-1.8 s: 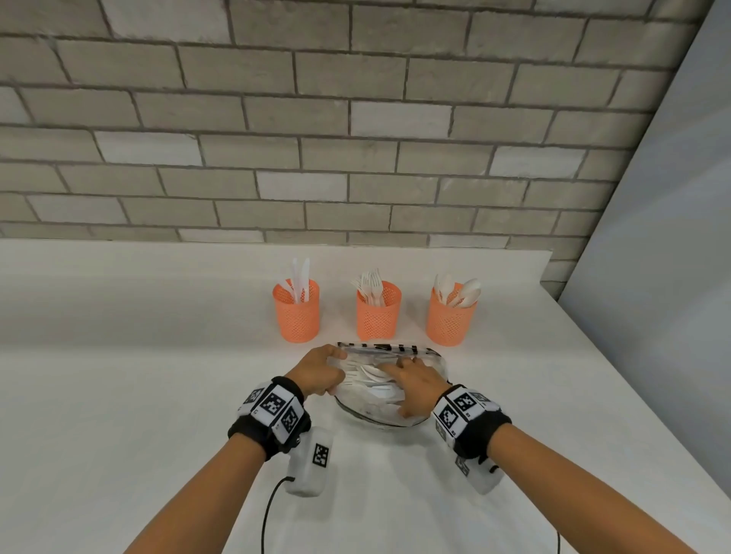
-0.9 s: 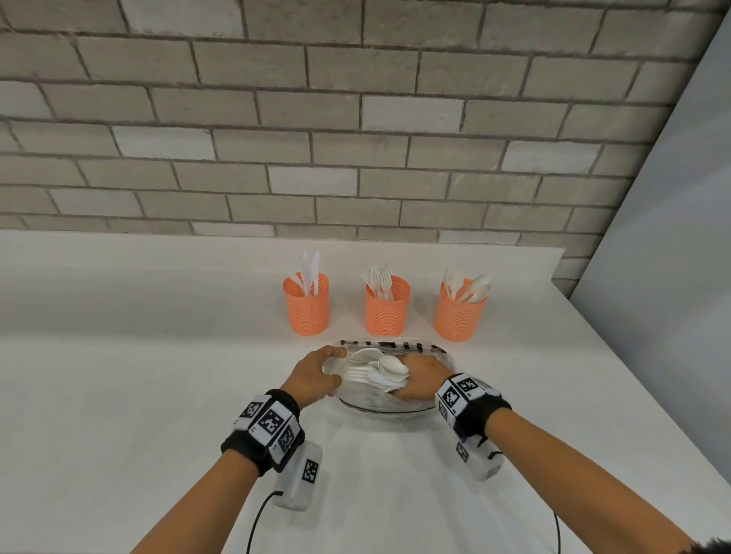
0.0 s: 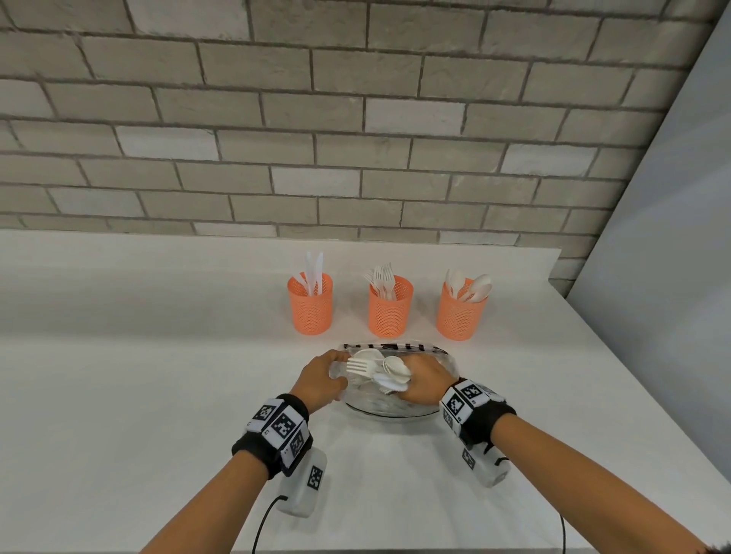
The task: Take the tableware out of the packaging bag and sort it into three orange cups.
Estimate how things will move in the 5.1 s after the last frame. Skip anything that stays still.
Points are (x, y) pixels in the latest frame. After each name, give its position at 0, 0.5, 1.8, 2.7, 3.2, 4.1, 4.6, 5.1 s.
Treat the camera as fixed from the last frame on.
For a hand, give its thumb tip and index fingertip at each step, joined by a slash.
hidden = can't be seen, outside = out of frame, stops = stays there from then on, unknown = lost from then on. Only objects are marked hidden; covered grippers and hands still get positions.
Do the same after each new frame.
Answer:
bunch of white plastic cutlery: (380, 370) (421, 320) (421, 284) (413, 293) (416, 303) (430, 302) (399, 305) (406, 305)
white plastic knives: hidden hidden hidden (403, 275) (400, 277) (353, 294) (370, 308) (371, 303)
left hand: (338, 378)/(351, 358) (328, 332)/(344, 329) (406, 309)/(428, 304) (408, 250)/(401, 258) (389, 246)/(389, 254) (375, 247)/(379, 257) (408, 281)/(411, 295) (416, 263)/(408, 272)
right hand: (384, 384)/(392, 384) (398, 322)/(403, 309) (392, 295)/(399, 279) (395, 310)/(400, 295) (399, 317)/(407, 303) (403, 304)/(409, 298) (390, 311)/(383, 314) (382, 312)/(385, 308)

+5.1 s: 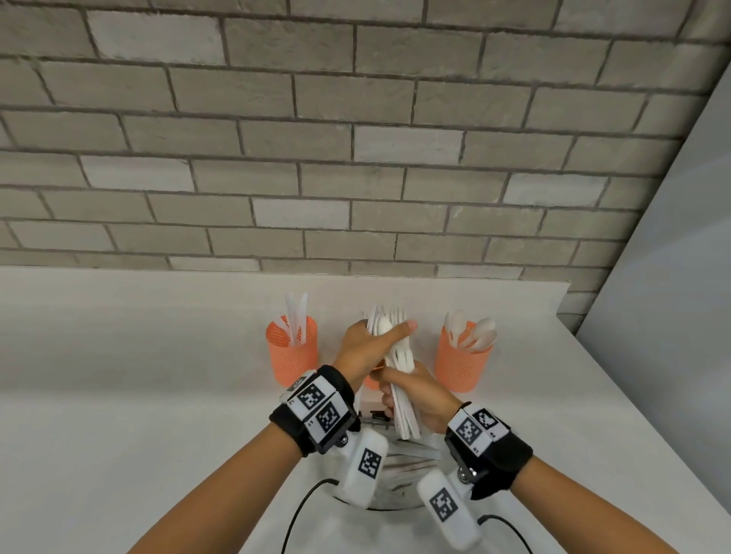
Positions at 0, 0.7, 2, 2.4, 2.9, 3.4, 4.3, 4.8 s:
bunch of white plastic cutlery: (397, 368) (408, 376) (406, 364) (413, 352) (407, 356) (407, 356) (417, 372) (419, 369)
white plastic knives: (356, 368) (358, 356) (358, 350) (269, 243) (298, 311) (297, 313) (294, 319) (294, 319)
bunch of white plastic forks: hidden hidden hidden hidden hidden hidden (391, 359) (387, 344)
left hand: (410, 318)/(400, 326) (385, 318)/(381, 319) (353, 310)/(370, 316) (272, 221)/(278, 226) (300, 288)/(296, 288) (312, 277)/(318, 275) (382, 324)/(385, 336) (419, 349)/(415, 356)
right hand: (370, 375)/(374, 371) (390, 377)/(378, 369) (379, 357)/(371, 367) (386, 344)/(387, 339) (382, 353)/(388, 359) (385, 346)/(385, 350) (395, 355)/(386, 367) (401, 360)/(397, 360)

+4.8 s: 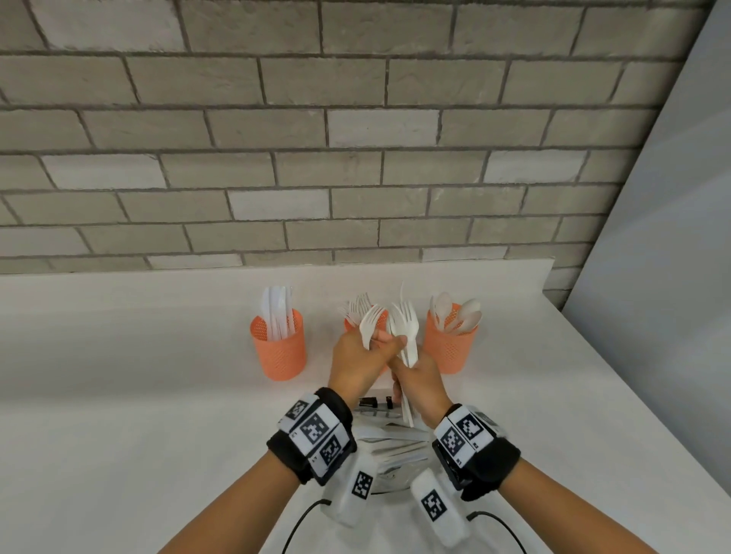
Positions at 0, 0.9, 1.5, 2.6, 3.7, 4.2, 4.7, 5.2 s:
bunch of white plastic cutlery: (404, 354) (396, 359) (384, 351) (402, 356) (391, 367) (404, 362) (415, 361) (416, 364)
bunch of white plastic forks: (370, 331) (328, 337) (349, 306) (306, 287) (363, 341) (363, 348) stops
left hand: (402, 334)/(398, 342) (316, 298)/(335, 305) (382, 295)/(373, 309) (323, 273)/(325, 281) (401, 334)/(404, 335) (402, 312)/(401, 332) (406, 331)/(399, 347) (397, 331)/(397, 331)
right hand: (385, 347)/(382, 346) (377, 367)/(379, 362) (371, 369)/(370, 365) (387, 363)/(386, 363) (370, 363)/(360, 369) (386, 342)/(371, 357) (394, 349)/(385, 357) (411, 338)/(385, 357)

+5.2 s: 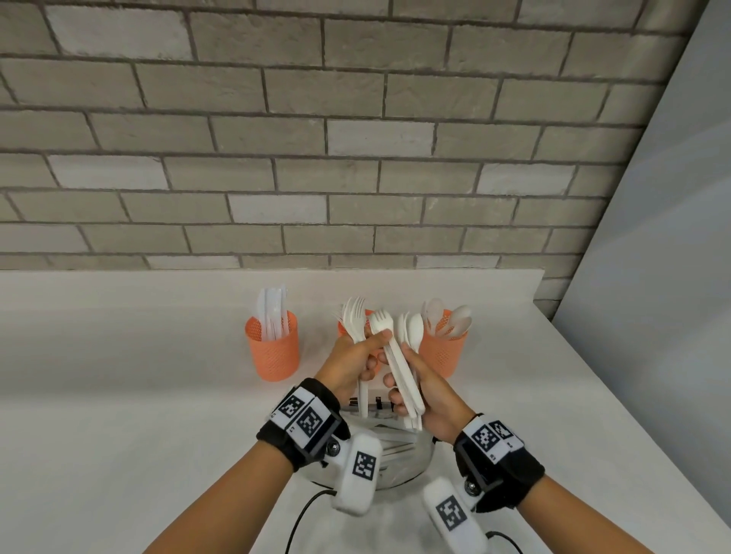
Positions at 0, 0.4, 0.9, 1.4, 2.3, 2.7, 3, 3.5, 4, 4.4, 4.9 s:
bunch of white plastic cutlery: (405, 366) (415, 354) (422, 360) (431, 347) (438, 341) (468, 320) (489, 276) (452, 306) hidden hidden hidden
bunch of white plastic forks: (359, 348) (375, 352) (370, 353) (389, 353) (404, 353) (388, 329) (361, 267) (364, 298) (364, 307) (364, 314) (364, 322)
left hand: (388, 332)/(388, 333) (403, 328)/(405, 339) (368, 324)/(385, 337) (412, 327)/(418, 346) (423, 342)/(428, 348) (409, 304)/(404, 321) (379, 245)/(379, 254) (382, 291)/(369, 281) (372, 300)/(378, 299) (383, 302)/(369, 294) (375, 290)/(374, 273)
right hand: (401, 339)/(375, 358) (397, 344)/(386, 361) (410, 350)/(394, 361) (422, 351)/(414, 354) (434, 341)/(423, 341) (448, 323)/(451, 332) (468, 272)/(475, 294) (439, 297)/(438, 299) (430, 307)/(418, 303) (426, 305)/(435, 283) (391, 322)/(384, 315)

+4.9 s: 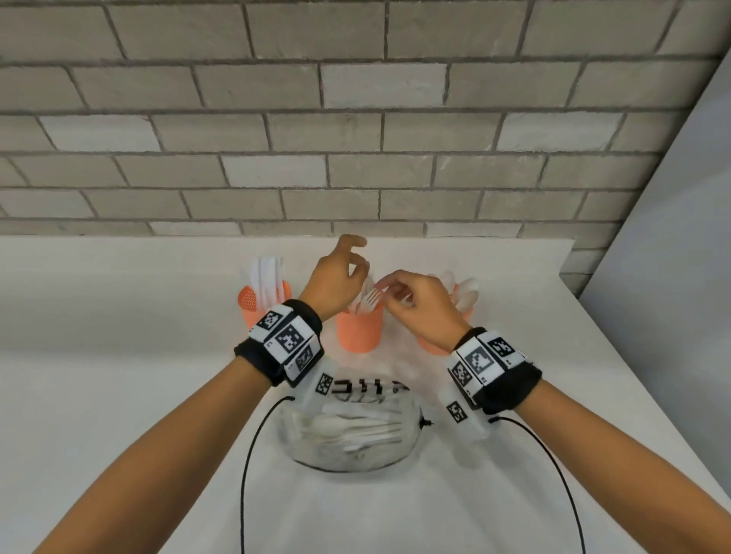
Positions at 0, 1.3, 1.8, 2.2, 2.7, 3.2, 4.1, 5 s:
clear plastic packaging bag: (352, 425) (341, 416) (340, 410) (343, 410) (345, 415) (342, 414) (352, 420) (352, 420)
bunch of white plastic cutlery: hidden (333, 392) (326, 390) (333, 389) (330, 401) (327, 399) (356, 335) (388, 298)
left hand: (364, 261)/(365, 242) (289, 406)/(307, 365) (285, 399)/(304, 364) (287, 401)/(304, 362) (288, 409)/(303, 369) (282, 412)/(299, 373) (287, 367)/(300, 362) (373, 324)/(399, 319)
right hand: (380, 296)/(374, 289) (334, 416)/(355, 380) (328, 423)/(341, 389) (338, 430)/(338, 401) (333, 443)/(334, 406) (341, 439)/(338, 411) (320, 342)/(328, 323) (352, 319)/(362, 301)

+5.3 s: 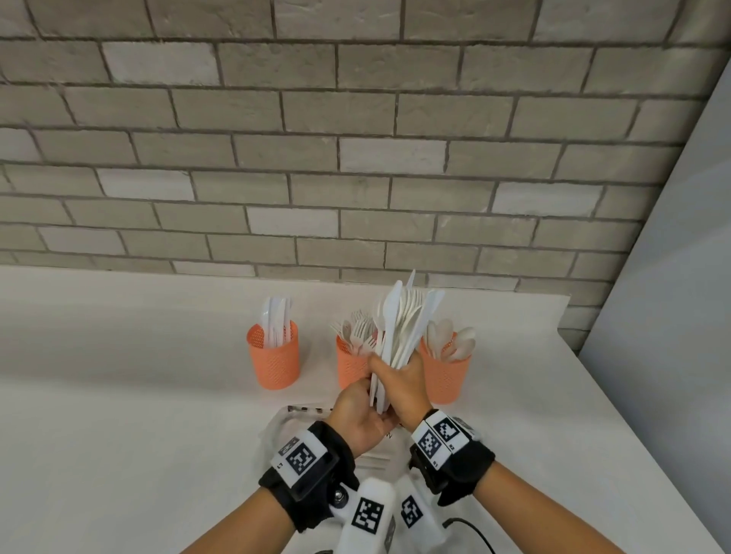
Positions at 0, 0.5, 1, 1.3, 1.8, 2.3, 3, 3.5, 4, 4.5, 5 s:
bunch of white plastic cutlery: (397, 338) (417, 341) (406, 350) (402, 351) (407, 340) (402, 341) (370, 341) (350, 356) (343, 362) (344, 361) (312, 349)
white plastic knives: hidden hidden (388, 333) (359, 300) (394, 310) (395, 310) (323, 292) (234, 292) (223, 266) (260, 313) (233, 310)
left hand: (382, 372)/(403, 370) (379, 337)/(385, 335) (393, 336)/(388, 341) (354, 284)/(358, 288) (411, 330)/(398, 333) (404, 331)/(390, 344) (341, 273)/(345, 276) (260, 279)/(266, 286) (253, 257)/(250, 281) (280, 291)/(279, 302) (323, 317)/(351, 333)
right hand: (368, 358)/(369, 344) (389, 352)/(393, 345) (383, 374)/(392, 351) (386, 375)/(386, 361) (381, 352)/(390, 347) (383, 358)/(395, 353) (352, 360)/(356, 347) (330, 361)/(325, 351) (323, 364)/(320, 358) (324, 370)/(324, 364) (284, 346)/(293, 354)

